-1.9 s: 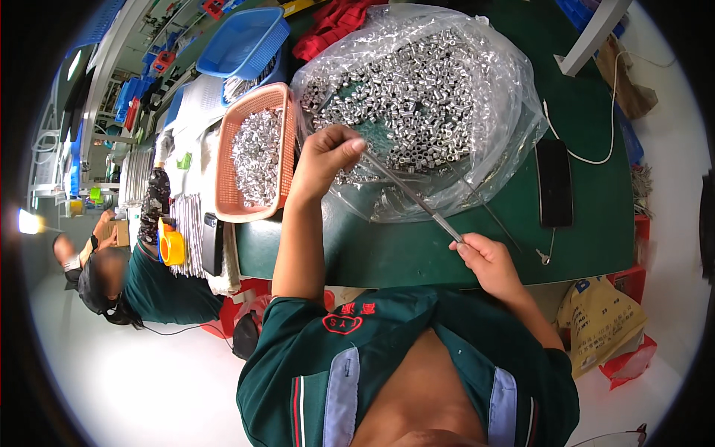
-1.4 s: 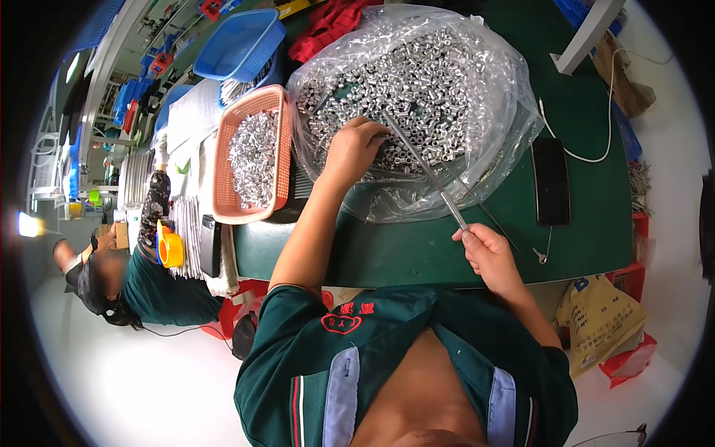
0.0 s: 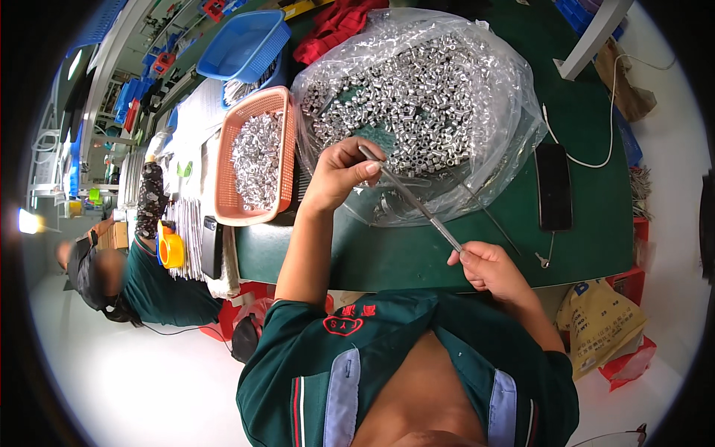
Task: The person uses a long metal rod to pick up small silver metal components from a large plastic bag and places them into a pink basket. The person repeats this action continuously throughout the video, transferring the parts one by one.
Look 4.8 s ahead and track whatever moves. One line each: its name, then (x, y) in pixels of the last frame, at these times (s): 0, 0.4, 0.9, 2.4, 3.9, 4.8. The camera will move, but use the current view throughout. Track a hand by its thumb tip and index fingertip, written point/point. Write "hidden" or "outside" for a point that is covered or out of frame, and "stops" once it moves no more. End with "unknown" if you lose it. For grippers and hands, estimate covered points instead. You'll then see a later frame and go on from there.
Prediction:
long metal rod: (413, 199) (434, 177) (418, 184) (417, 186) (432, 175) (412, 196)
left hand: (380, 167)/(383, 159) (387, 132)/(385, 122) (349, 130)/(359, 127) (345, 126)/(360, 126) (378, 123)/(380, 122) (413, 207)/(413, 195)
right hand: (463, 255)/(453, 264) (469, 241)/(460, 247) (464, 246)/(455, 251) (462, 246)/(454, 251) (469, 241)/(459, 246) (459, 250)/(452, 251)

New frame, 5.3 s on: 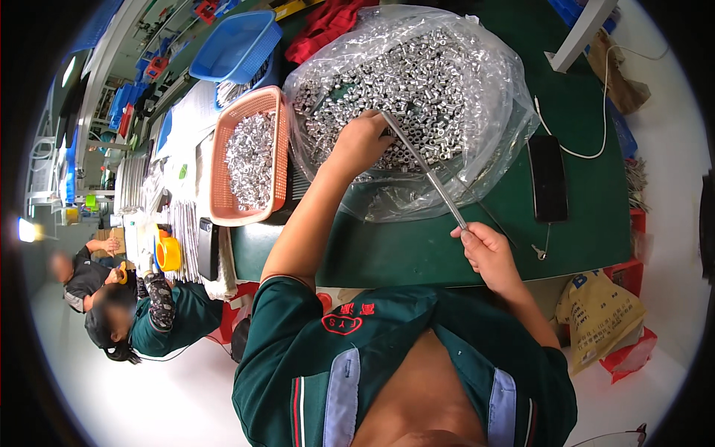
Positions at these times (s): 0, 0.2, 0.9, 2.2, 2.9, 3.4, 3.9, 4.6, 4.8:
long metal rod: (427, 170) (427, 170) hidden (411, 183) (408, 183) (413, 185) (428, 165) (408, 178) (411, 182)
left hand: (390, 137)/(393, 125) (386, 135)/(385, 126) (383, 138)/(382, 127) (357, 140)/(356, 128) (351, 133)/(346, 123) (368, 140)/(360, 123) (366, 135)/(363, 127) (347, 128)/(356, 124) (354, 133)/(358, 128)

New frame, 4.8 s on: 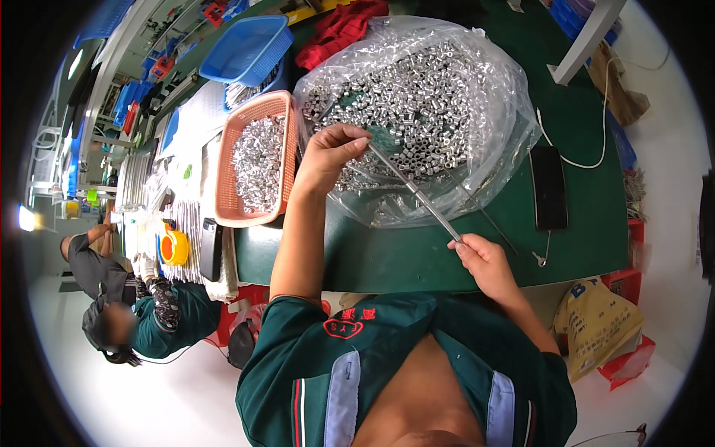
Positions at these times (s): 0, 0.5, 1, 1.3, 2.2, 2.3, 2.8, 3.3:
long metal rod: (416, 190) (432, 175) (432, 174) (432, 175) (424, 180) (423, 179) (420, 187) (426, 177)
left hand: (362, 140)/(366, 135) (400, 166)/(399, 158) (398, 136)/(395, 126) (398, 134)/(396, 127) (378, 138)/(377, 121) (377, 138)/(377, 124) (369, 132)/(363, 124) (416, 172)/(403, 124)

